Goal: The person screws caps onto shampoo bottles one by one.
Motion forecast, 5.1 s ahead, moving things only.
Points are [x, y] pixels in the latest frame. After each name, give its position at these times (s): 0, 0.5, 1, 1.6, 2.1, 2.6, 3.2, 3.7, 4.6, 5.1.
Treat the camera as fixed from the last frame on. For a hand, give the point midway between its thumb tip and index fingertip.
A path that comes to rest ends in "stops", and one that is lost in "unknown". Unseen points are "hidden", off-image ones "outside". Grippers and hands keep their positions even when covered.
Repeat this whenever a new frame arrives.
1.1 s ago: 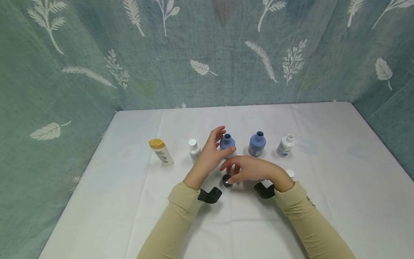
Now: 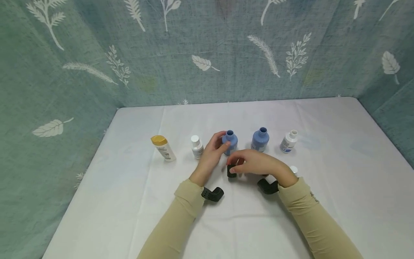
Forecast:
black bottle cap: [232, 171] [239, 156] [241, 141] [236, 128] [229, 132] [228, 135] stops
right hand: [221, 168] [227, 152] [230, 138] [227, 127] [221, 131] [218, 135] stops

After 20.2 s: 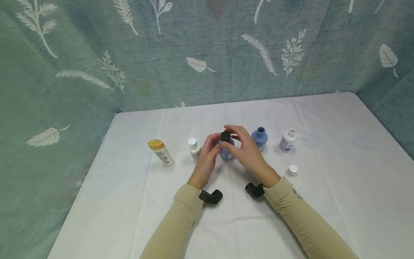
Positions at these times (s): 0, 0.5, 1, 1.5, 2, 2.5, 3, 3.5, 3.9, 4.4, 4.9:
black bottle cap: hidden [266, 170] [266, 170] [266, 170] [266, 170] [266, 170] [266, 170] [266, 170] [264, 169] [263, 163] [273, 143]
left hand: [214, 140] [213, 135] [207, 125] [228, 126] [251, 117] [256, 121] [253, 126] [251, 130] [249, 132] stops
right hand: [216, 134] [229, 120] [240, 115] [255, 112] [269, 120] [271, 138] [261, 153] [252, 165] [251, 170] [253, 159] [262, 137]

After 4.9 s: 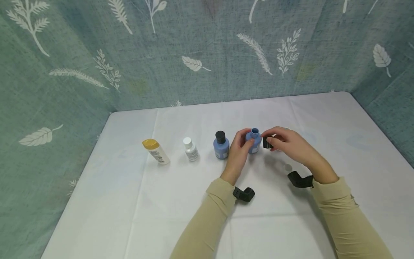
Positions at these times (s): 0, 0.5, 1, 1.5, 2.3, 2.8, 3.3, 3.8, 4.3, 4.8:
black bottle cap: [267, 142] [267, 128] [257, 129] [256, 131] [256, 134] stops
right hand: [256, 137] [257, 125] [248, 127] [247, 131] stops

